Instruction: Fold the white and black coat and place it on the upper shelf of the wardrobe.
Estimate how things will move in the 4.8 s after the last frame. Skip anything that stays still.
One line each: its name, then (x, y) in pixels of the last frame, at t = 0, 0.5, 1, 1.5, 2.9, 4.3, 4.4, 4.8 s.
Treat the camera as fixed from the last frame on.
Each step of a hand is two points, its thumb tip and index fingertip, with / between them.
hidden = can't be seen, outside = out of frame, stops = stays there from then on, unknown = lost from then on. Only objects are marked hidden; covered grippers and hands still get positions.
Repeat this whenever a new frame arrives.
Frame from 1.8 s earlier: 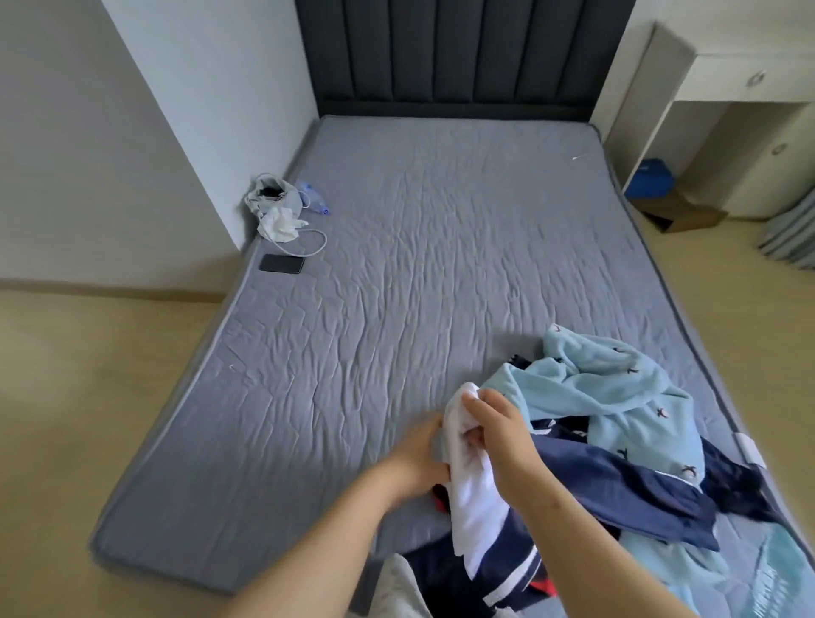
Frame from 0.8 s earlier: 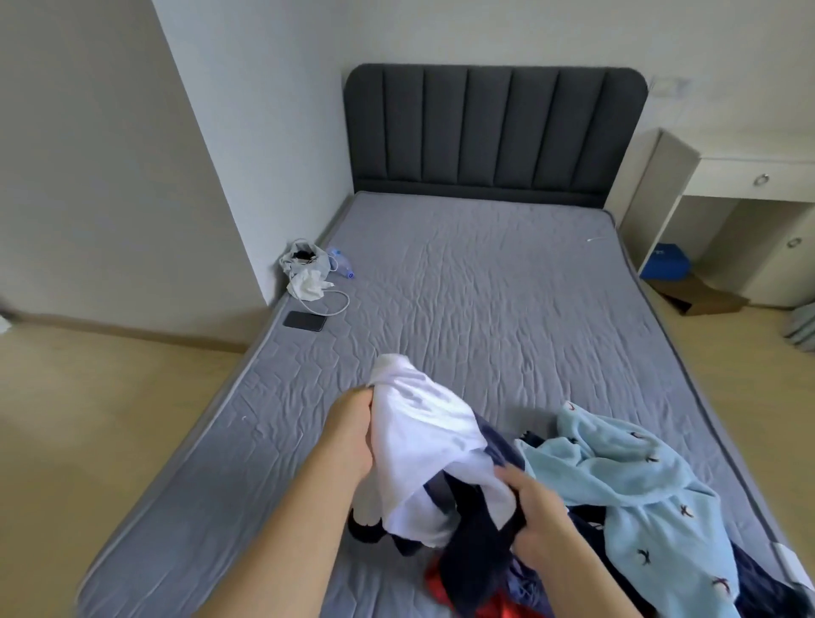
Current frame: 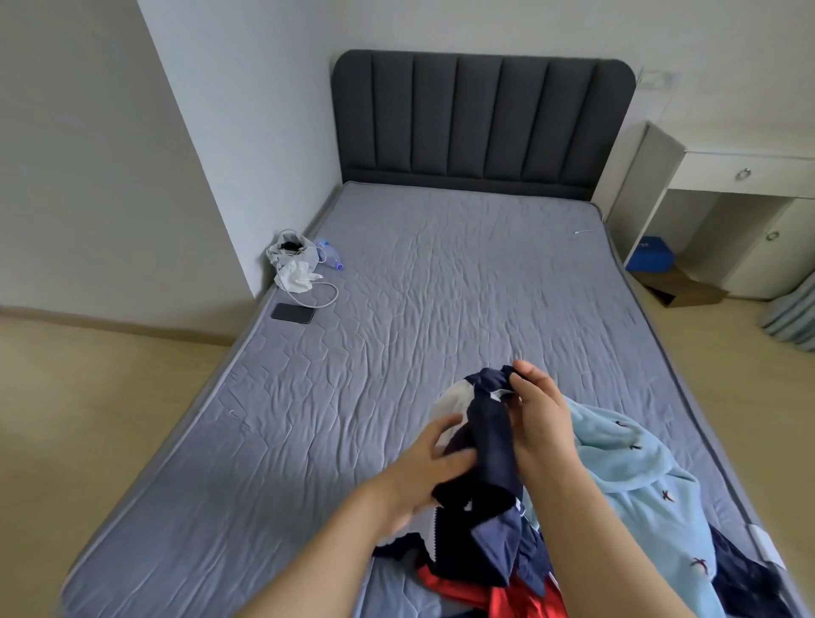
white and navy zip-up jacket: (474, 471) (436, 458) (449, 473) (455, 468) (290, 438) (285, 354) (290, 351) (290, 351)
left hand: (477, 456)/(475, 423) (417, 371)/(425, 363) (412, 376)/(434, 379) (447, 379)/(442, 374) (254, 299)/(243, 322) (289, 274)/(277, 267) (297, 286)/(285, 275) (304, 401)/(310, 397)
right hand: (503, 379)/(510, 365) (457, 439)/(474, 378) (478, 399)/(469, 379) (465, 413)/(475, 389) (390, 336)/(387, 360) (371, 293)/(368, 297) (378, 291)/(395, 288) (350, 410)/(366, 394)

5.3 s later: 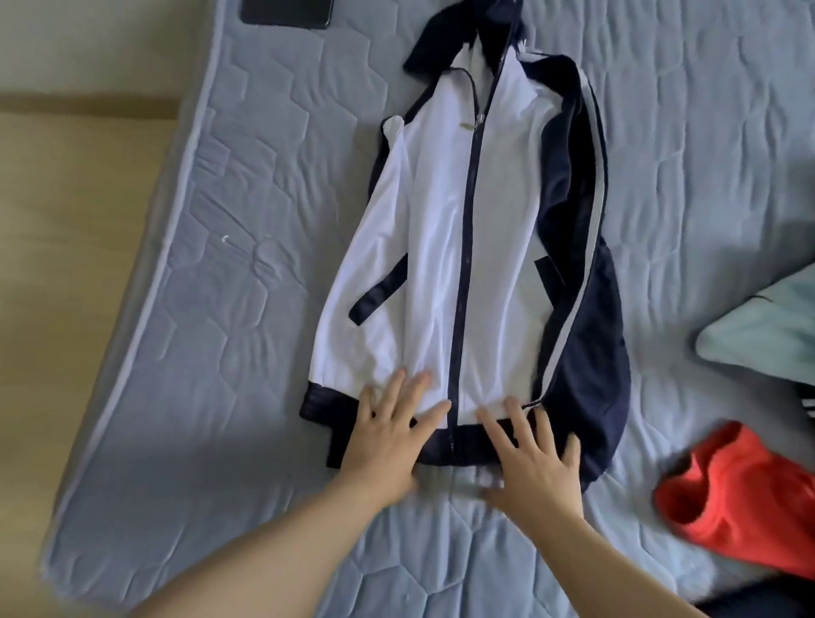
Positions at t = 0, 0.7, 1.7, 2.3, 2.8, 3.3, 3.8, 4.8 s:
white and navy zip-up jacket: (469, 261) (535, 337) (448, 310) (191, 228) (229, 251) (154, 238) outside hidden
left hand: (416, 461)/(444, 389) (475, 553)/(482, 492) (450, 467)/(448, 439) (145, 341)/(124, 287) (235, 372)/(218, 356) (205, 354)/(233, 359) outside (42, 197)/(47, 171)
right hand: (474, 476)/(482, 398) (612, 524)/(575, 487) (468, 405)/(467, 411) (424, 393)/(422, 384) (378, 339)/(377, 322) (381, 226)/(382, 193) (346, 265)/(339, 261) (148, 224)/(123, 204)

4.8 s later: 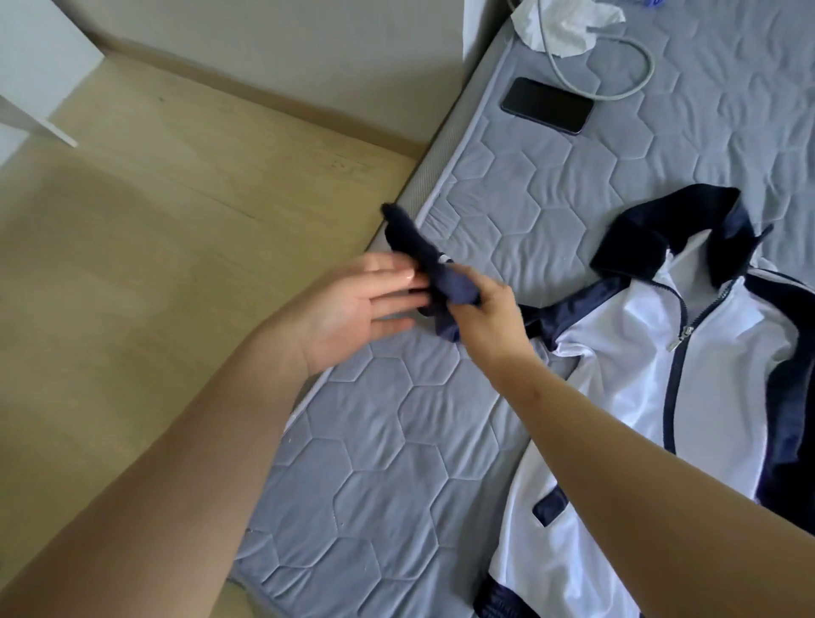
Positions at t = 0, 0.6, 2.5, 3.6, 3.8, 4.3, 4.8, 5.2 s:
white and navy zip-up jacket: (669, 427) (654, 429) (732, 452) (613, 437) (547, 427) (517, 413) (518, 399) (515, 397)
left hand: (413, 280)/(419, 259) (330, 238)/(330, 217) (646, 273)/(654, 271) (429, 413)/(426, 422) (377, 387)/(370, 395) (447, 283)/(461, 312) (448, 224)/(439, 228) (418, 219)/(440, 250)
right hand: (444, 303)/(430, 280) (469, 286)/(472, 256) outside (506, 461)/(531, 426) (455, 440)/(479, 413) (501, 302)/(514, 285) (527, 313)/(550, 290) (557, 332)/(571, 296)

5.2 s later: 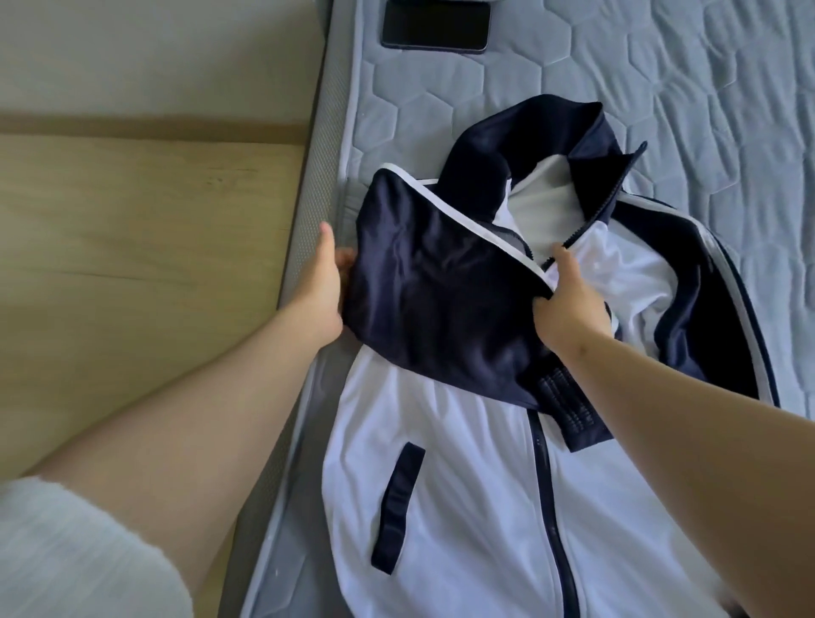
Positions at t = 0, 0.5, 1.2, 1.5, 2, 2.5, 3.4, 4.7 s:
white and navy zip-up jacket: (535, 401) (544, 388) (542, 431) (542, 435) (551, 439) (547, 452) (590, 413) (610, 405)
left hand: (332, 221)/(376, 251) (390, 279)/(353, 272) (376, 553)/(374, 568) outside/(380, 580) (388, 594)/(338, 520) (626, 457)/(644, 375) (700, 297)/(683, 267) outside
right hand: (552, 301)/(551, 251) (541, 334)/(538, 297) (495, 533)/(495, 514) (500, 580)/(505, 541) (589, 566)/(585, 528) (738, 468)/(775, 449) (787, 369)/(796, 338) outside

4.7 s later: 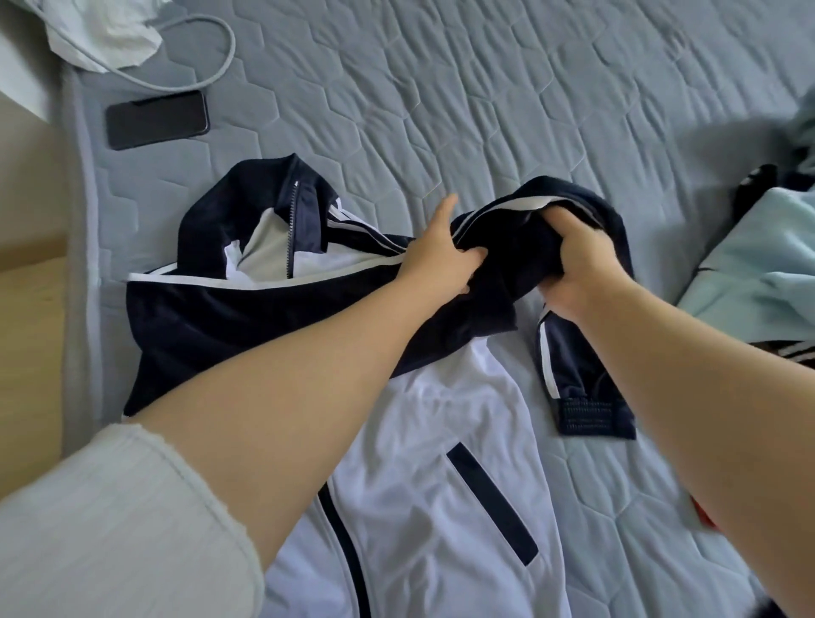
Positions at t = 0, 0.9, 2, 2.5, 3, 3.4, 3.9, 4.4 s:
white and navy zip-up jacket: (344, 414) (362, 426) (372, 446) (313, 454) (307, 431) (310, 424) (312, 419) (323, 403)
left hand: (482, 242)/(464, 193) (511, 230)/(537, 238) (673, 350)/(674, 320) (345, 284)/(327, 302) (167, 334)/(151, 331) (170, 382)/(113, 374) (171, 304)/(177, 281) (216, 257)/(215, 260)
right hand: (533, 206)/(529, 206) (565, 253)/(556, 224) (681, 238)/(672, 205) (467, 233)/(455, 250) (394, 351)/(389, 355) (375, 333)/(400, 298) (355, 321)/(364, 306) (359, 325)/(371, 301)

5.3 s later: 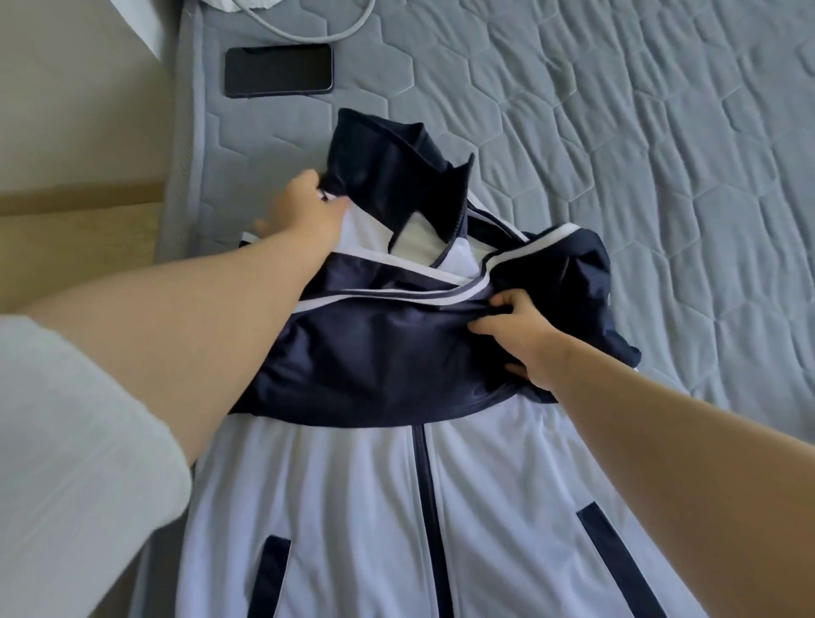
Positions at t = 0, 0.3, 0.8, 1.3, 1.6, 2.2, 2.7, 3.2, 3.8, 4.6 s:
white and navy zip-up jacket: (420, 414) (424, 422) (432, 407) (436, 409) (441, 423) (437, 438) (437, 449) (436, 464) outside (465, 548)
left hand: (341, 193)/(329, 196) (458, 185)/(406, 168) (432, 199)/(416, 178) (461, 284)/(471, 230) (401, 343)/(370, 297) (253, 390)/(244, 314) outside outside outside (340, 379)/(354, 239)
right hand: (472, 321)/(486, 303) (570, 260)/(571, 194) (700, 235)/(724, 169) (716, 317)/(712, 298) (584, 371)/(583, 336) (520, 433)/(514, 408) outside outside outside (709, 410)/(648, 273)

